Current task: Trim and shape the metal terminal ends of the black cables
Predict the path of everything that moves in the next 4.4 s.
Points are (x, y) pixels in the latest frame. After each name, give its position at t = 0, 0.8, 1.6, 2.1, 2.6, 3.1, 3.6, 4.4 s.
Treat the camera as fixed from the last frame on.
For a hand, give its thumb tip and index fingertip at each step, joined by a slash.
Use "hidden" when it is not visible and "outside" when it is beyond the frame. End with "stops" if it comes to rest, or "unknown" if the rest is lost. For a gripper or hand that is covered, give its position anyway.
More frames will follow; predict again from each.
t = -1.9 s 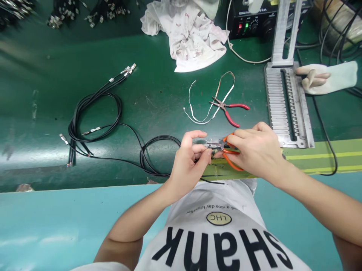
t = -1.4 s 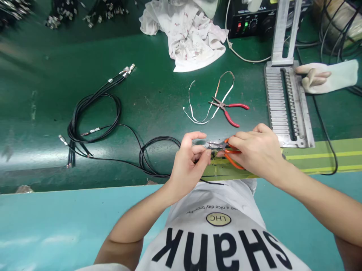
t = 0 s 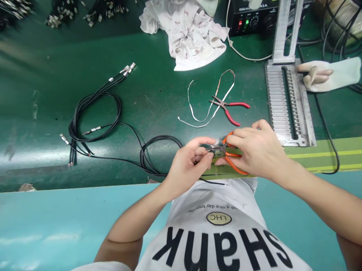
orange-handled scissors: (227, 151) (226, 151) (229, 152) (232, 158) (228, 153) (229, 153) (229, 154) (232, 153)
right hand: (223, 152)/(236, 149) (223, 153)/(238, 151) (222, 154)/(239, 153) (220, 170)/(243, 161) (219, 157)/(238, 157) stops

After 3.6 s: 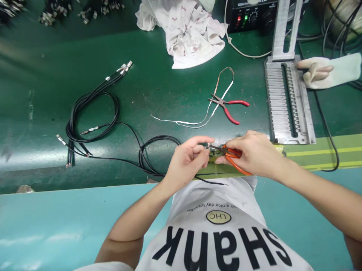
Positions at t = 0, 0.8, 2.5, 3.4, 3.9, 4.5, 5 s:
orange-handled scissors: (228, 153) (231, 152) (248, 92) stops
coiled black cable: (159, 156) (157, 156) (139, 143) (152, 153) (152, 154) (154, 154) (157, 153)
left hand: (212, 151)/(215, 142) (214, 151)/(215, 142) (214, 137)/(213, 133) (206, 144)/(201, 128) (205, 147)/(201, 130) (207, 149)/(202, 131) (207, 150)/(204, 131)

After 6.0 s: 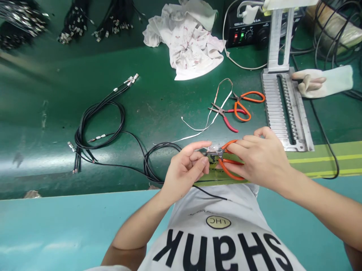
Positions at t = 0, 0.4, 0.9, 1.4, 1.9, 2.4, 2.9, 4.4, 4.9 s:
orange-handled scissors: (227, 157) (228, 159) (228, 159) (229, 159) (246, 168) (225, 144) (228, 139) (228, 139) (226, 143)
left hand: (209, 158)/(211, 144) (209, 157)/(212, 144) (209, 158)/(212, 145) (210, 158)/(212, 145) (211, 157)/(208, 145) (211, 160)/(214, 155) (214, 161)/(215, 162) (212, 160)/(214, 161) (206, 155)/(211, 140)
right hand: (223, 159)/(235, 155) (222, 160)/(235, 158) (222, 161)/(236, 159) (222, 164)/(235, 160) (237, 174)/(246, 164) (227, 151)/(226, 139) (224, 158)/(221, 158) (225, 154)/(222, 156) (233, 148)/(227, 138)

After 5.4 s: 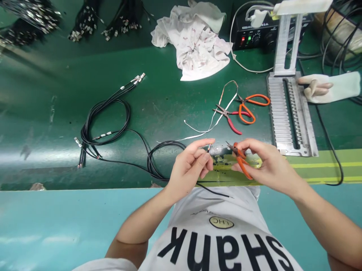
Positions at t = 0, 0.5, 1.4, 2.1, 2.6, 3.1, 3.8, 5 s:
orange-handled scissors: (240, 157) (229, 158) (247, 149) (250, 144) stops
left hand: (210, 154)/(215, 142) (212, 158)/(217, 144) (220, 161)/(217, 160) (221, 160)/(221, 159) (220, 159)/(218, 157) (219, 157)/(220, 146) (215, 150)/(218, 151) (216, 150)/(213, 153)
right hand: (235, 165)/(237, 156) (224, 162)/(233, 153) (255, 153)/(250, 150) (237, 165)/(227, 156) (223, 158)/(223, 151) (218, 154)/(218, 155) (221, 154)/(221, 158) (226, 158)/(219, 163)

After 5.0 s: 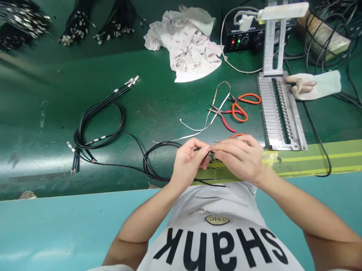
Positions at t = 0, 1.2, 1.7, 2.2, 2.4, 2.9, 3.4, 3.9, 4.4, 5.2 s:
coiled black cable: (162, 160) (157, 156) (156, 154) (158, 156) (158, 153) (158, 155) (160, 153) stops
left hand: (210, 147)/(207, 151) (212, 146)/(208, 149) (212, 154)/(213, 155) (212, 147)/(208, 151) (213, 157)/(214, 157) (213, 149)/(209, 151) (214, 149)/(210, 150) (211, 148)/(209, 149) stops
right hand: (220, 155)/(214, 159) (218, 153)/(226, 151) (215, 152)/(229, 145) (220, 155)/(221, 162) (217, 154)/(230, 149) (222, 155)/(222, 162) (218, 153)/(228, 150) (221, 150)/(220, 157) (217, 153)/(225, 150) (215, 149)/(228, 143)

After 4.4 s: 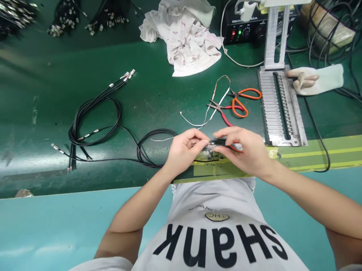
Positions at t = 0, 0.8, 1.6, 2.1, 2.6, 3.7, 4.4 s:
coiled black cable: (157, 148) (157, 148) (157, 149) (158, 148) (156, 149) (148, 138) (145, 141)
left hand: (210, 142)/(207, 143) (208, 143)/(208, 144) (209, 140)/(205, 142) (206, 140)/(205, 142) (202, 145)/(206, 146) (146, 108)/(141, 109) (212, 158)/(217, 154)
right hand: (216, 149)/(225, 146) (214, 145)/(228, 138) (214, 143)/(216, 148) (213, 142)/(217, 144) (217, 139)/(217, 133) (215, 169)/(213, 167) (222, 157)/(222, 149)

